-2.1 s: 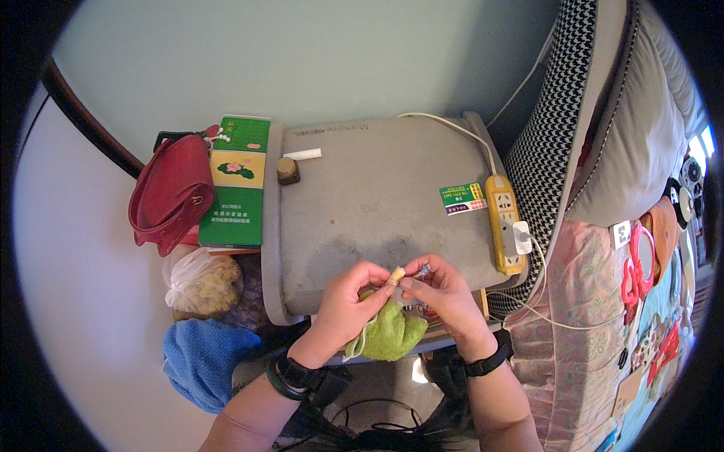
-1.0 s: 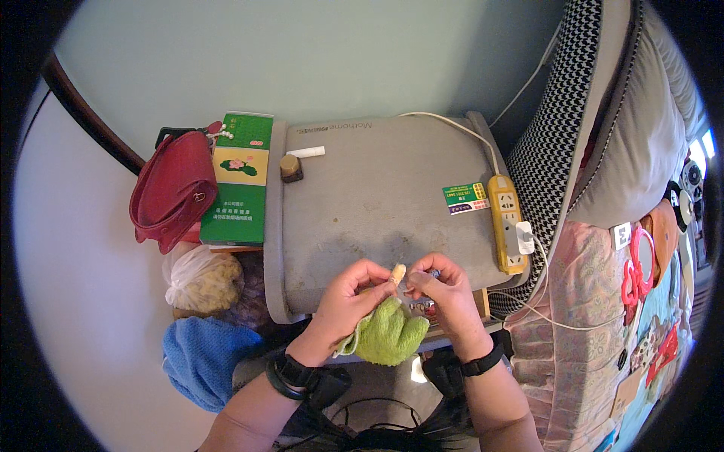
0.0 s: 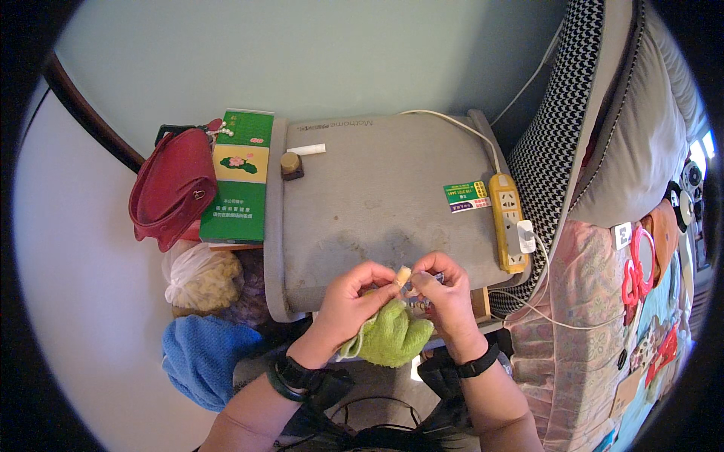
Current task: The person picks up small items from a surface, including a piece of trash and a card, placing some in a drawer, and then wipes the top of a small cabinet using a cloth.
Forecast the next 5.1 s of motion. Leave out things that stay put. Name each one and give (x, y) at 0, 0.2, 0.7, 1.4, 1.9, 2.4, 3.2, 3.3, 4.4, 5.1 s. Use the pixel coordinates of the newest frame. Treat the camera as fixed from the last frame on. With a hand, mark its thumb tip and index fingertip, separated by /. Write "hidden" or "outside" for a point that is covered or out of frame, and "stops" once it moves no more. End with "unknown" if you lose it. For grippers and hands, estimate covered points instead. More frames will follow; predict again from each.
green cloth: (391, 336) (382, 335) (383, 336) (369, 331) (378, 327) (390, 333) (385, 334) (387, 332) (380, 330) (389, 331)
left hand: (394, 287)/(394, 281) (393, 286)/(397, 282) (395, 287)/(397, 281) (388, 322)/(408, 282) (393, 280)/(398, 274) stops

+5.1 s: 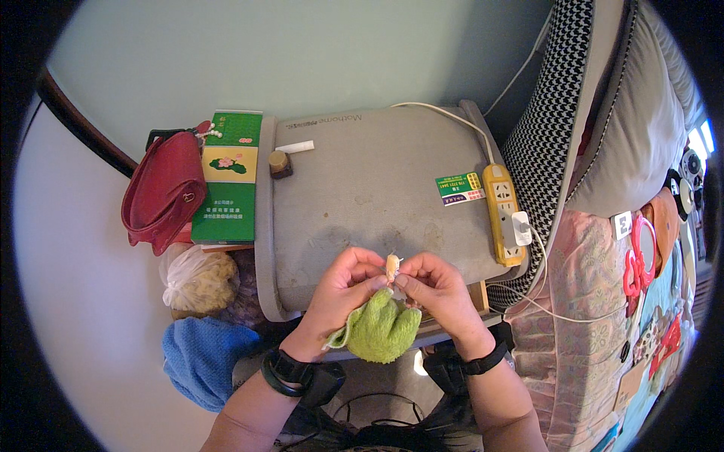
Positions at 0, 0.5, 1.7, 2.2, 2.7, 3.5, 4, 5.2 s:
green cloth: (380, 329) (391, 328) (345, 439) outside outside outside outside outside
small yellow candy in wrapper: (393, 268) (395, 267) (366, 401) (373, 428) (398, 431) (369, 445) (360, 445) outside
left hand: (385, 278)/(381, 266) (389, 283)/(386, 271) (355, 410)/(358, 409) (365, 434)/(370, 435) (391, 439)/(388, 434) (368, 450)/(379, 443) (366, 447)/(363, 437) outside/(367, 446)
right hand: (399, 281)/(398, 276) (398, 280)/(399, 275) (497, 377)/(501, 377) (506, 377)/(503, 382) (393, 446)/(388, 437) (389, 451)/(363, 423) outside/(388, 449) outside

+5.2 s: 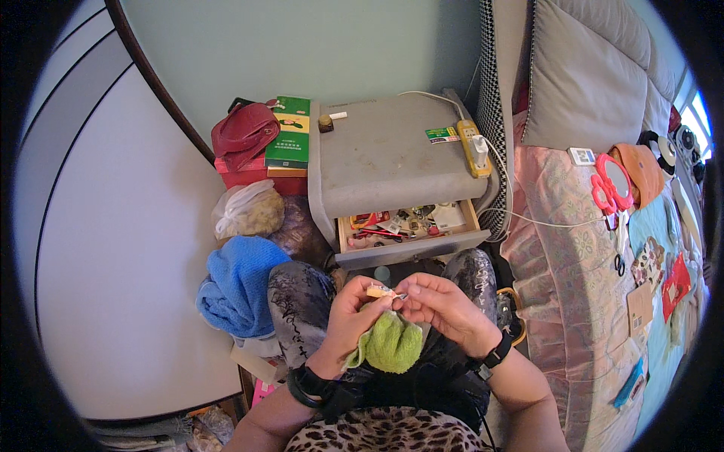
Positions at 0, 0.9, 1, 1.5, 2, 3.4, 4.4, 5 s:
green cloth: (391, 344) (390, 348) (392, 348) (395, 348) (399, 352) (376, 363) (383, 362) (383, 363)
small yellow candy in wrapper: (380, 293) (387, 300) (387, 301) (388, 304) (388, 306) (414, 319) stops
left hand: (390, 300)/(385, 290) (393, 308)/(391, 297) (394, 309)/(392, 298) (396, 312)/(391, 302) (397, 314)/(389, 305) (409, 322)/(420, 325) (405, 316)/(416, 318) (403, 315)/(412, 318)
right hand: (409, 289)/(404, 294) (411, 305)/(405, 304) (407, 310)/(406, 305) (405, 312)/(409, 302) (411, 318)/(412, 311) (436, 323)/(423, 313) (420, 311)/(419, 312) (423, 309)/(420, 311)

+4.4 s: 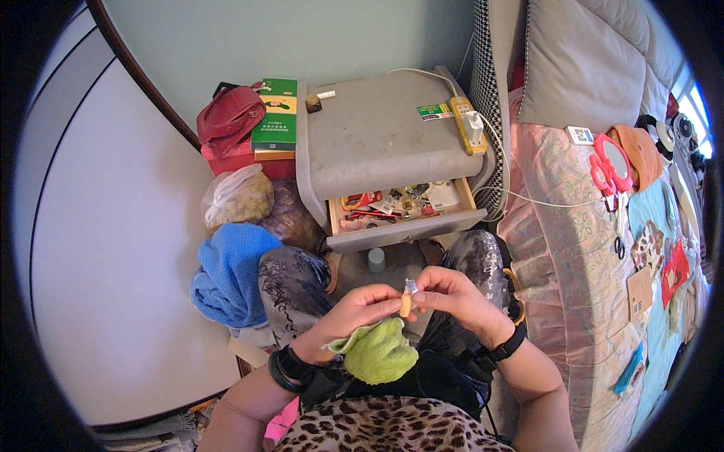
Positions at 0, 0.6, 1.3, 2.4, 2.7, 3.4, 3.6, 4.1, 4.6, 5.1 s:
green cloth: (378, 351) (378, 352) (386, 350) (364, 357) (362, 354) (362, 356) (364, 354) (362, 352) (346, 323) (349, 251)
small yellow candy in wrapper: (407, 302) (403, 303) (404, 292) hidden hidden hidden hidden (492, 263) (523, 267) hidden
left hand: (399, 303)/(411, 304) (397, 301)/(407, 304) (404, 310)/(397, 289) (381, 314)/(384, 296) (379, 315)/(384, 296) (379, 316)/(383, 297) (380, 315)/(387, 295) (374, 313)/(382, 296) (354, 275)/(358, 269) (332, 218)/(346, 214)

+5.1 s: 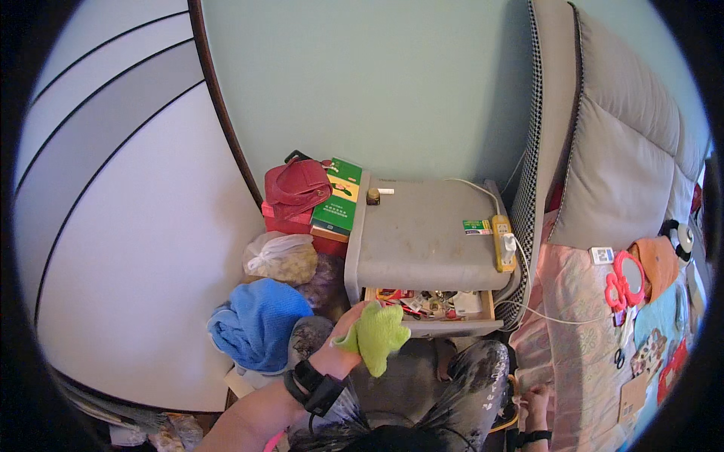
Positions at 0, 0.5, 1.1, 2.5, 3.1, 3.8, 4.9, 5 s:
green cloth: (379, 334) (419, 275) (367, 234) (359, 248) (420, 249) (345, 234) (444, 323) (450, 328)
small white tube: (386, 191) (386, 191) (386, 191) (435, 310) hidden hidden hidden hidden
left hand: (372, 305)/(385, 304) (396, 258)/(418, 257) (345, 220)/(369, 215) (361, 224)/(378, 216) (407, 247)/(412, 237) (320, 226)/(338, 218) (436, 297)/(453, 303) (439, 303)/(460, 309)
right hand: (526, 391)/(530, 391) (423, 297)/(431, 255) (402, 201)/(400, 188) (453, 317)/(451, 309) (428, 270)/(436, 250) (385, 218)/(379, 205) (627, 347)/(636, 332) (611, 336)/(620, 318)

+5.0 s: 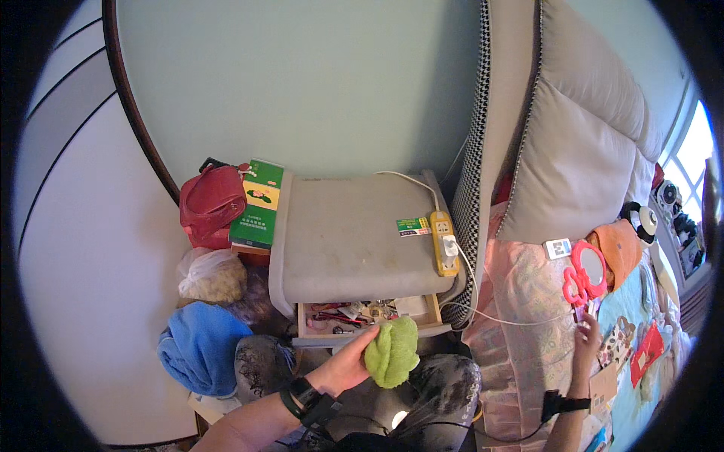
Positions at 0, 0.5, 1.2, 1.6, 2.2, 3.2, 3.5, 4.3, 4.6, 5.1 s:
green cloth: (391, 351) (330, 323) (338, 352) (353, 395) (350, 419) (357, 427) (356, 428) (356, 430) (357, 429) (368, 429)
green business card: (413, 226) (413, 226) (381, 270) (358, 348) (377, 373) (376, 376) (375, 375) (411, 371) (450, 372) (489, 382)
left hand: (376, 326)/(401, 329) (315, 302)/(337, 297) (340, 322)/(345, 313) (356, 360)/(359, 350) (356, 381)/(367, 395) (365, 388)/(376, 400) (366, 387)/(377, 402) (370, 400)/(387, 387) (374, 400)/(390, 387) (386, 399)/(399, 389)
right hand: (576, 336)/(584, 317) (426, 258)/(424, 238) (397, 266)/(394, 249) (401, 341)/(390, 330) (401, 373)/(404, 376) (401, 377)/(402, 375) (398, 386)/(397, 374) (430, 387)/(428, 373) (462, 389)/(463, 377) (492, 399)/(494, 389)

